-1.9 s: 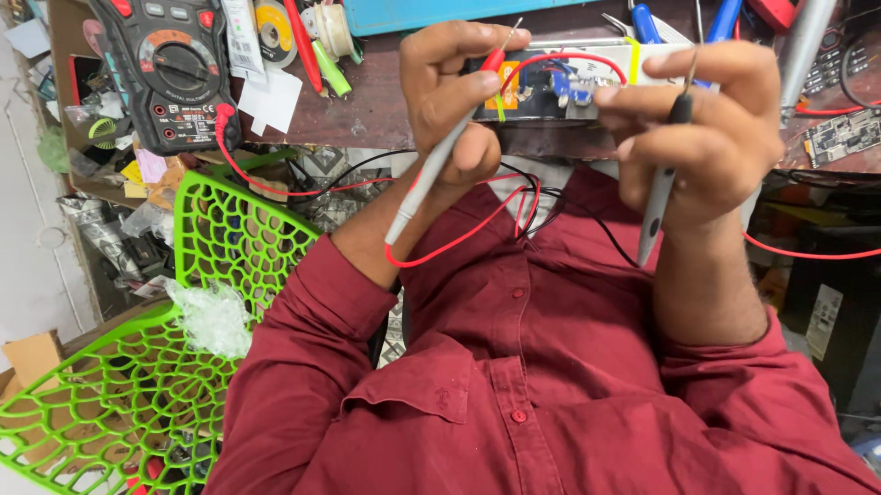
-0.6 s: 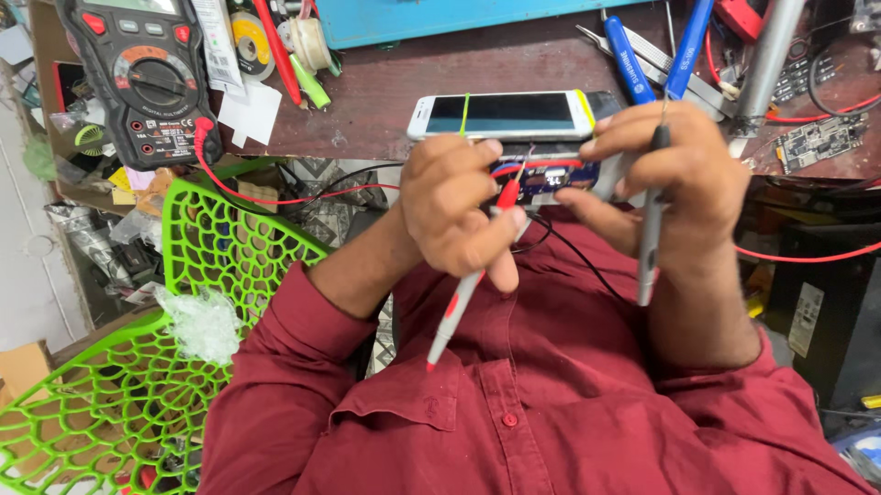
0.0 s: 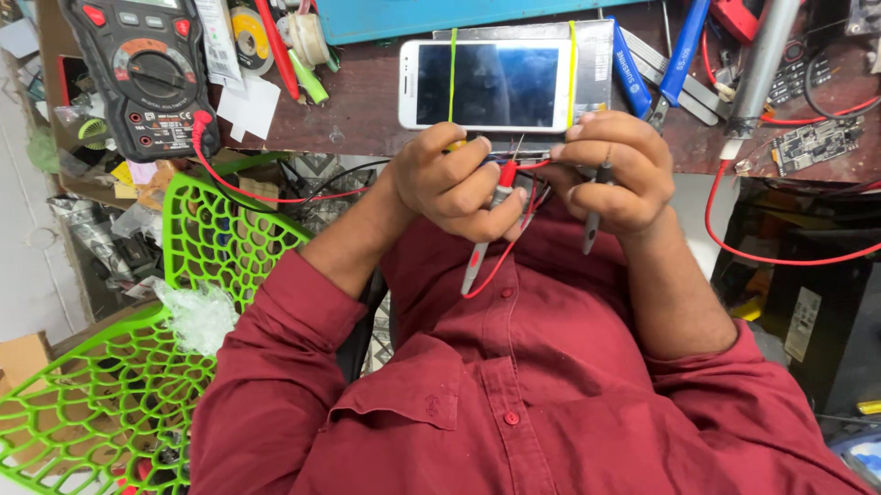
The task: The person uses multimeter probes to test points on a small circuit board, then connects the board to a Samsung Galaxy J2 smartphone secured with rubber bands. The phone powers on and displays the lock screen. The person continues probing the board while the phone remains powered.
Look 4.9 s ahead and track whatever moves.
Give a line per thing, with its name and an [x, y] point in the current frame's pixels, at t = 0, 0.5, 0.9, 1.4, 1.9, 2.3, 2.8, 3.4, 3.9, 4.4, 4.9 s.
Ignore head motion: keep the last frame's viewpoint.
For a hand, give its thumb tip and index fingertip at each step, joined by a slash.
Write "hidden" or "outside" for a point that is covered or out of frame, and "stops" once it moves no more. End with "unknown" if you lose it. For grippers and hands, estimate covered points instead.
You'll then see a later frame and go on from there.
red-tipped multimeter probe: [487, 228] [395, 146] [417, 148] [435, 130] [437, 135] [445, 129] [451, 132] [450, 136] [462, 128] stops
black-tipped multimeter probe: [596, 209] [604, 194] [567, 127] [523, 113] [531, 100] [544, 84] [556, 77] [580, 75] stops
white Samsung phone rubber-banded to a flat battery: [498, 85] [485, 99] [475, 102] [468, 98] [472, 97] [477, 103] [489, 109] stops
left hand: [518, 225]/[518, 199] [417, 137]/[381, 93] [462, 153]/[414, 59] [471, 147]/[429, 51] [477, 146]/[433, 49] [480, 152]/[447, 40] [490, 164]/[457, 44] [432, 129]/[459, 39] [453, 136]/[468, 29] [466, 136]/[472, 31] [462, 133]/[475, 31]
right hand: [529, 166]/[579, 182] [520, 156]/[578, 159] [501, 110]/[536, 93] [473, 99]/[492, 78] [450, 69]/[487, 56] [475, 33]/[506, 32] [488, 38]/[516, 39] [503, 28]/[523, 37] [512, 34]/[523, 30] stops

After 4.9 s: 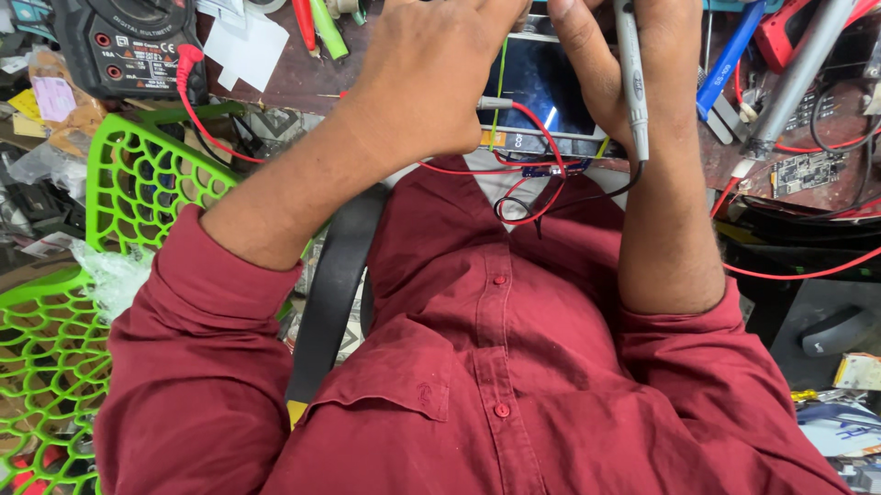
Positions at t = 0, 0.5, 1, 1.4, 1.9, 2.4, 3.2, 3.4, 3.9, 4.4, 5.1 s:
red-tipped multimeter probe: [490, 103] [486, 100] [491, 100] [482, 102] [481, 104] [478, 116] [454, 127] [419, 130] [348, 117] [377, 110] [380, 116]
black-tipped multimeter probe: [632, 67] [632, 67] [631, 70] [608, 88] [609, 91] [598, 99] [593, 99] [597, 101] [688, 172] [672, 157] [622, 204]
white Samsung phone rubber-banded to a flat battery: [533, 83] [531, 82] [533, 82] [523, 84] [520, 88] [522, 98] [518, 103] [518, 104] [515, 106] [513, 98] [515, 97]
left hand: [484, 108]/outside [469, 103]/outside [473, 104]/outside [477, 99]/outside [475, 106]/[497, 10] [462, 108]/[493, 33] [444, 124]/[485, 18] [399, 127]/[438, 62] [323, 122]/[376, 14] [372, 91]/[428, 26] [382, 108]/[419, 23]
right hand: [573, 7]/[585, 6] [568, 1]/[587, 12] [559, 19]/[586, 19] [550, 57]/[574, 40] [545, 64]/[570, 43] [538, 76]/[569, 57] [528, 68]/[565, 60] [522, 57]/[561, 50] [693, 75]/[648, 59] [661, 67]/[636, 59] [628, 123]/[626, 104]

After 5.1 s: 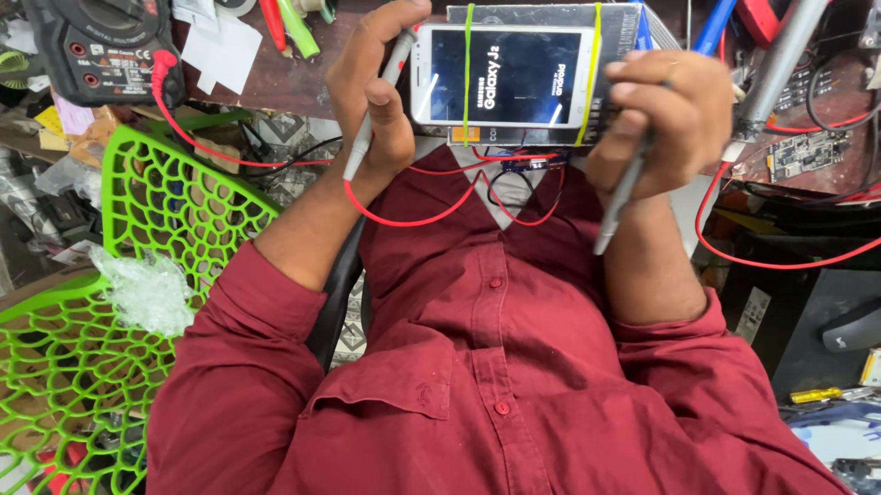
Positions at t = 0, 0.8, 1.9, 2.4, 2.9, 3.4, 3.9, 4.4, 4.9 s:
red-tipped multimeter probe: [377, 103] [376, 93] [374, 99] [379, 102] [384, 97] [401, 98] [395, 98] [392, 89] [387, 82]
black-tipped multimeter probe: [628, 179] [677, 134] [637, 159] [644, 160] [653, 158] [660, 141] [651, 141] stops
white Samsung phone rubber-banded to a flat battery: [512, 76] [509, 61] [502, 64] [505, 61] [511, 60] [511, 56] [507, 55] stops
left hand: [376, 92]/[413, 9] [373, 78]/[411, 1] [373, 91]/[408, 16] [380, 97]/[407, 22] [386, 102]/[405, 24] [415, 103]/[424, 17] [409, 108]/[415, 14] [410, 102]/[411, 15] [399, 102]/outside
right hand: [628, 92]/[627, 74] [682, 33]/[657, 13] [634, 60]/[619, 48] [634, 69]/[617, 49] [638, 66]/[622, 53] [639, 46]/[623, 37] [633, 49]/[617, 38] stops

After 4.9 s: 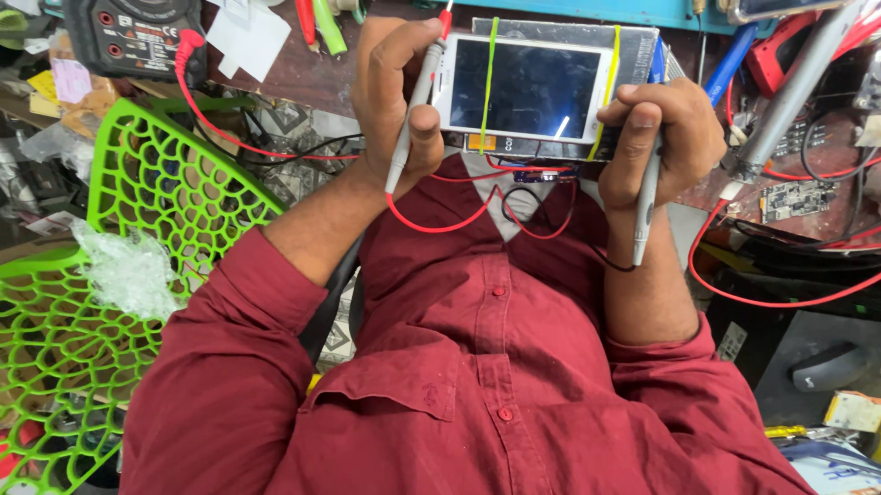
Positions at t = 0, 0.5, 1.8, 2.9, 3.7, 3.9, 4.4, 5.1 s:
red-tipped multimeter probe: [417, 102] [407, 98] [410, 99] [435, 108] [421, 104] [419, 103] [429, 104] [425, 110]
black-tipped multimeter probe: [648, 184] [657, 196] [654, 186] [657, 177] [664, 177] [663, 172] [660, 166] [663, 180]
left hand: [428, 122]/[429, 21] [413, 111]/[413, 4] [409, 111]/[419, 7] [449, 136]/[456, 24] [431, 118]/[440, 6] [430, 116]/[438, 9] [444, 125]/[447, 23] [438, 125]/[444, 23]
right hand: [643, 102]/[630, 91] [667, 129]/[649, 106] [654, 110]/[636, 104] [666, 113]/[652, 103] [694, 113]/[678, 99] [695, 95]/[673, 86] [670, 87]/[651, 86] [688, 120]/[675, 106]

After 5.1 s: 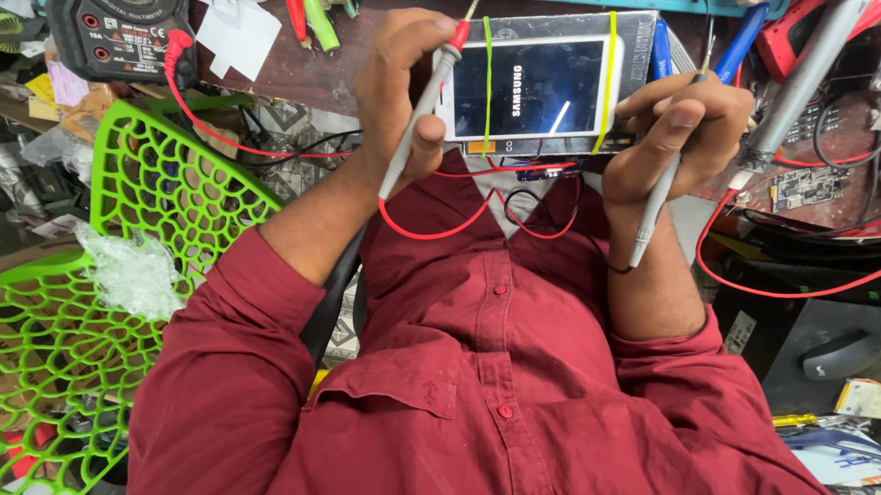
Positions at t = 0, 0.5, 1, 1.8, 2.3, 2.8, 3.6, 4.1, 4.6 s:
red-tipped multimeter probe: [423, 110] [430, 114] [435, 110] [445, 110] [451, 110] [441, 112] [422, 103] stops
black-tipped multimeter probe: [665, 176] [657, 192] [642, 211] [659, 148] [654, 149] [653, 167] [682, 183] [670, 182] [669, 186]
left hand: [435, 125]/[440, 22] [447, 130]/[451, 22] [456, 132]/[457, 26] [470, 138]/[473, 24] [473, 136]/[466, 25] [459, 134]/[448, 24] [437, 131]/[424, 4] [427, 127]/[432, 4] [428, 120]/[435, 6]
right hand: [690, 115]/[678, 100] [669, 138]/[661, 123] [633, 157]/[626, 139] [652, 60]/[634, 62] [656, 71]/[640, 72] [671, 94]/[663, 77] [728, 132]/[711, 99] [701, 130]/[690, 101] [697, 137]/[688, 104]

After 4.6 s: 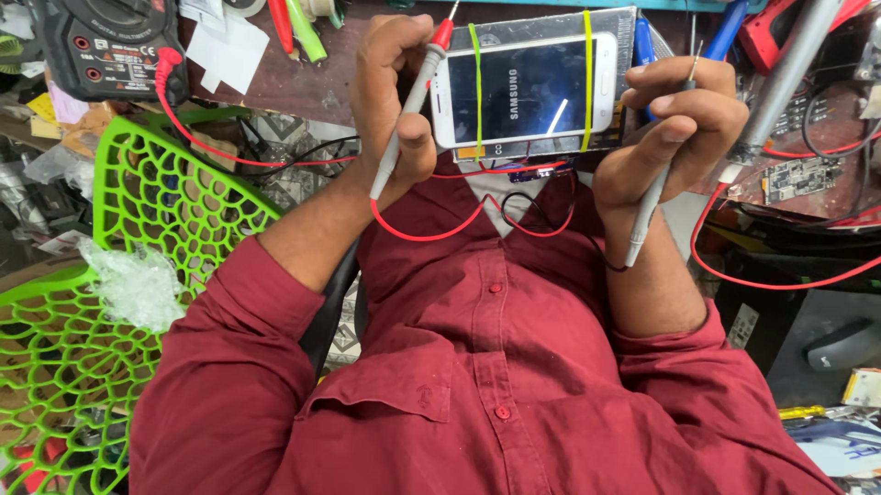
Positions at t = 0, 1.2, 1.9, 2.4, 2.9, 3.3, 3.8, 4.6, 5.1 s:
red-tipped multimeter probe: [410, 110] [404, 105] [403, 103] [402, 106] [402, 108] [405, 109] [424, 125] [376, 78] [391, 89]
black-tipped multimeter probe: [657, 179] [666, 190] [645, 187] [653, 199] [655, 197] [649, 195] [617, 174] [627, 168] [648, 172]
left hand: [416, 125]/[419, 14] [415, 117]/[412, 2] [415, 116]/[415, 4] [407, 118]/[413, 15] [406, 139]/outside [405, 140]/outside [438, 155]/[435, 41] [411, 57]/[403, 30] [419, 71]/[421, 31]
right hand: [679, 129]/[671, 98] [704, 152]/[692, 92] [657, 140]/[669, 80] [680, 161]/[682, 100] [688, 157]/[686, 99] [674, 155]/[677, 98] [581, 119]/[598, 87] [611, 97]/[616, 83] [650, 109]/[651, 83]

